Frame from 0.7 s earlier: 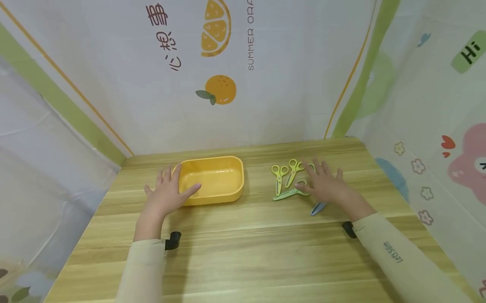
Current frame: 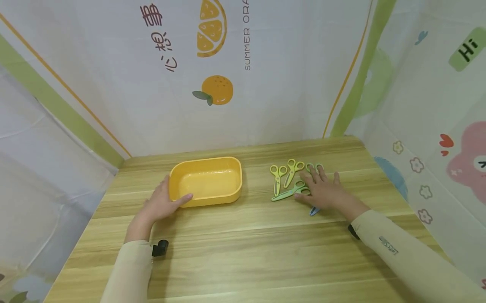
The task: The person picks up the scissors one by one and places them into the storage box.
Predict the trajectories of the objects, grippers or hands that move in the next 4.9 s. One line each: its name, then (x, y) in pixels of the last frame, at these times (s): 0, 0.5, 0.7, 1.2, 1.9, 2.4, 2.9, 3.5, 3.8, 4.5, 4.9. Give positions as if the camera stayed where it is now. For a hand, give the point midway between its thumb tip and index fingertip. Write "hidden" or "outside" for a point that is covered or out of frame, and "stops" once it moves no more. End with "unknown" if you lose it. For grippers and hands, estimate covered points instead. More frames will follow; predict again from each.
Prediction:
green scissors: (292, 192) (292, 192) (292, 192) (294, 193) (296, 173) (286, 165) (258, 166) (236, 174) (232, 176) (225, 184) (224, 185)
right hand: (294, 183) (294, 186) (295, 187) (298, 189) (300, 171) (293, 163) (264, 164) (242, 172) (237, 173) (227, 181) (226, 183)

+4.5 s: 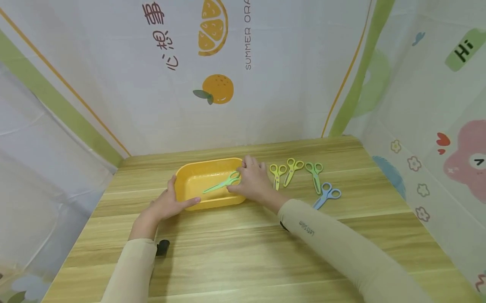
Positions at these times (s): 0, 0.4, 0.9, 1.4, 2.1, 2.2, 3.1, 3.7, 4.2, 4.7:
green scissors: (226, 183) (224, 183) (227, 186) (230, 194) stops
right hand: (228, 180) (227, 182) (226, 183) (227, 179) (250, 161) (259, 158) (317, 174) (322, 190) stops

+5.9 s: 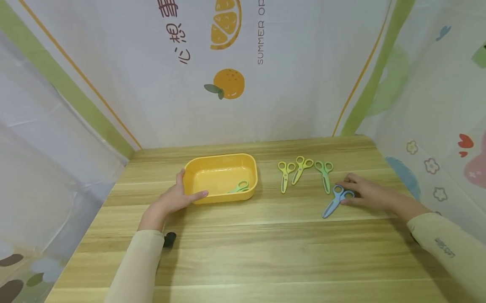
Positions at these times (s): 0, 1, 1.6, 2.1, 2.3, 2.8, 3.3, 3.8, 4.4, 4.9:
blue scissors: (337, 199) (327, 170) (314, 161) (306, 155) (299, 153) (274, 151) (253, 152) (230, 169) (224, 178) (219, 190)
right hand: (336, 194) (329, 167) (318, 159) (310, 152) (304, 151) (279, 150) (258, 151) (237, 170) (230, 182) (225, 189)

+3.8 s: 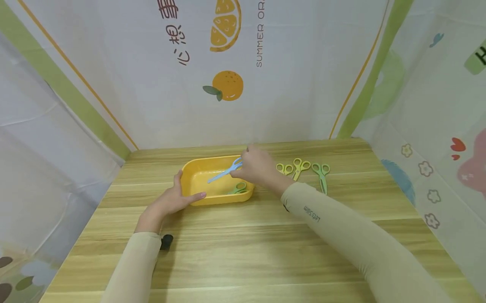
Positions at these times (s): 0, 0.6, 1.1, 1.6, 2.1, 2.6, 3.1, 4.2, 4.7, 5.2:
blue scissors: (229, 171) (222, 179) (217, 191) (223, 187) stops
right hand: (236, 172) (228, 184) (223, 190) (225, 180) (236, 162) (252, 151) (272, 142) (302, 147) (307, 154) (316, 166)

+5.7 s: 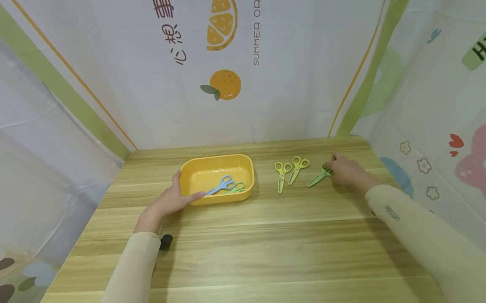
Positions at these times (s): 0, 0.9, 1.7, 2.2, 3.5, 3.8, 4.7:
green scissors: (321, 175) (324, 175) (323, 176) (324, 176) (325, 154) (319, 151) (289, 143)
right hand: (323, 173) (326, 173) (326, 174) (326, 174) (331, 158) (323, 148) (292, 141)

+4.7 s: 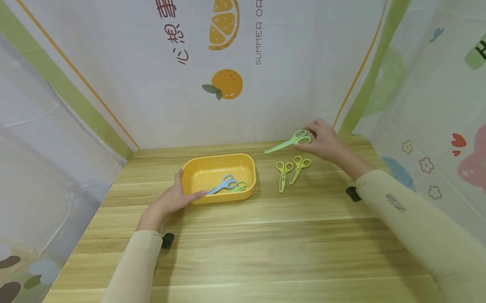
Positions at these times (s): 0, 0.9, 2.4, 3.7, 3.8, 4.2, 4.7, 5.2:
green scissors: (291, 142) (258, 140) (218, 167) (209, 180) stops
right hand: (294, 140) (260, 140) (222, 168) (211, 168) (213, 166) (221, 154) (236, 138) (254, 124)

